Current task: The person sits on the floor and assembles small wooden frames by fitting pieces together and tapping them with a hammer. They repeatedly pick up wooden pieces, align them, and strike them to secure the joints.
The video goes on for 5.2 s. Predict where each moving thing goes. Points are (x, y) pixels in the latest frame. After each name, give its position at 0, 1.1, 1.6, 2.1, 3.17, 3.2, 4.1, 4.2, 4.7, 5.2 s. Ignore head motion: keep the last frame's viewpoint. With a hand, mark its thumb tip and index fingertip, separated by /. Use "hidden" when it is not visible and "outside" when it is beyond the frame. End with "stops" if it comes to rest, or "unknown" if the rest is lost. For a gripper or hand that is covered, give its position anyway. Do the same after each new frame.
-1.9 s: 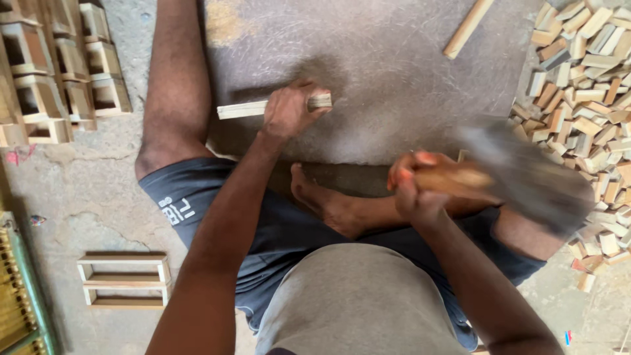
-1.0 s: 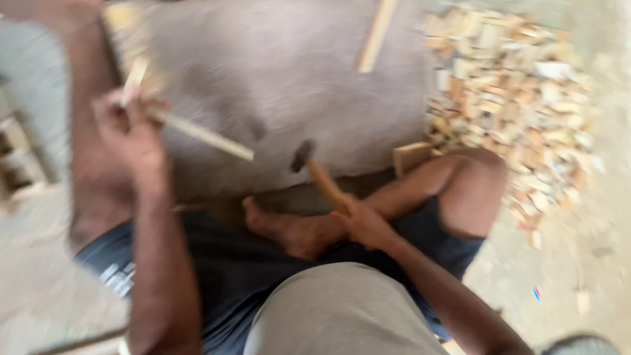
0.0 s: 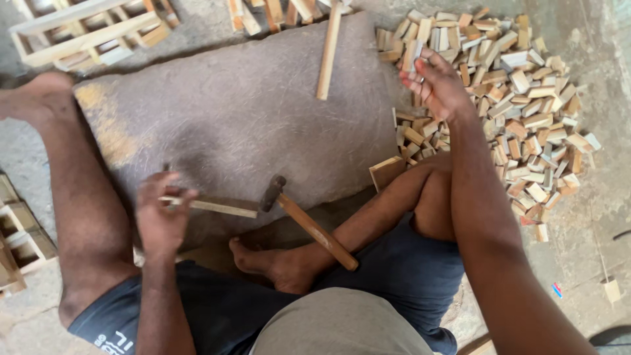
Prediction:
hammer with wooden handle: (308, 223) (308, 223) (308, 223) (308, 223) (293, 224) (294, 228) (282, 265) stops
small wooden frame assembly: (209, 205) (151, 201) (168, 206) (174, 207) (175, 200) (173, 199) (191, 204) stops
short wooden block: (411, 57) (222, 180) (222, 182) hidden hidden hidden hidden hidden hidden hidden
long wooden slat: (329, 51) (329, 51) (329, 51) (329, 51) (329, 51) (329, 51) (252, 150) (237, 151) (280, 162) (285, 168)
left hand: (194, 195)/(177, 178) (188, 174)/(169, 154) (222, 190)/(213, 172) (225, 191)/(216, 176) (195, 203)/(182, 184) (182, 208)/(165, 191) (115, 207)/(98, 197) (128, 213)/(112, 202) (49, 309)/(76, 260) (5, 328)/(33, 271)
right hand: (418, 61)/(411, 50) (221, 188)/(214, 173) (225, 191)/(221, 175) (247, 200)/(247, 171) (286, 232)/(295, 217) (286, 231)/(295, 212) (264, 191)/(247, 201) (260, 190)/(241, 203) (281, 184)/(275, 183) (291, 194)/(284, 194)

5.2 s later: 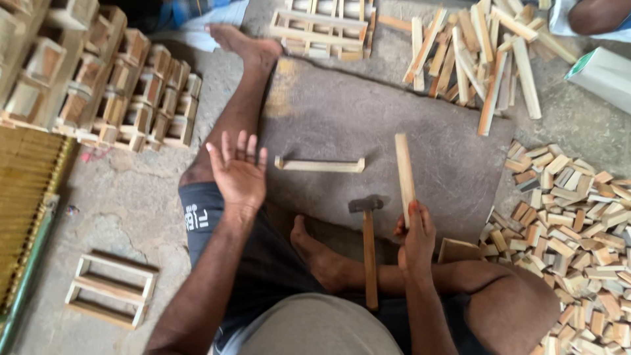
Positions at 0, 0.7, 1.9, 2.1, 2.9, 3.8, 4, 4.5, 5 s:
hammer with wooden handle: (370, 248) (370, 248) (370, 248) (370, 248) (372, 244) (419, 192) (397, 225) (399, 219) (395, 199)
small wooden frame assembly: (319, 166) (319, 166) (319, 166) (319, 166) (322, 161) (318, 155) (325, 134) (322, 150) (322, 156)
long wooden slat: (406, 189) (341, 237) (307, 168) (320, 136) (348, 155) (318, 147) (326, 125) (333, 143) (345, 152)
left hand: (208, 146)/(231, 130) (359, 248)/(371, 223) (294, 124)/(296, 117) (336, 111)/(332, 92) (366, 171)/(368, 156) (364, 169)/(362, 151) (325, 105)/(336, 99) (360, 165)/(362, 142) (366, 171)/(367, 158)
right hand: (415, 205)/(406, 203) (362, 245)/(358, 230) (420, 234)/(423, 235) (383, 249)/(387, 244) (360, 254)/(376, 250) (408, 215)/(417, 214) (389, 236)/(397, 239) (392, 233)/(398, 239) (386, 216)/(386, 219)

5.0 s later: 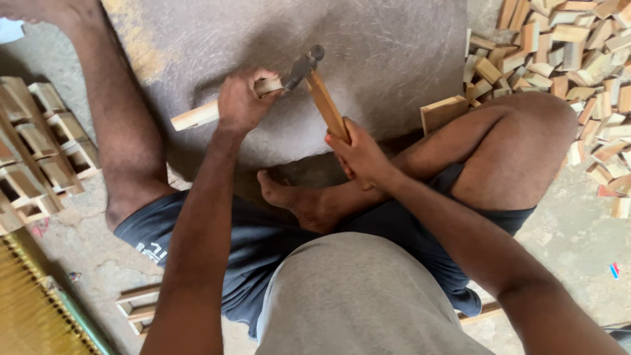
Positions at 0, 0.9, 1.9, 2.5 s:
hammer with wooden handle: (327, 108) (327, 97) (326, 166) (326, 166)
small wooden frame assembly: (227, 106) (225, 108) (199, 203) (161, 288)
long wooden slat: (227, 104) (224, 106) (195, 203) hidden
left hand: (284, 91)/(274, 74) (276, 94)/(243, 32) (194, 221)/(186, 184) (144, 293)/(142, 325)
right hand: (327, 135)/(332, 136) (319, 112)/(321, 96) (251, 228)/(237, 182) (222, 234)/(209, 199)

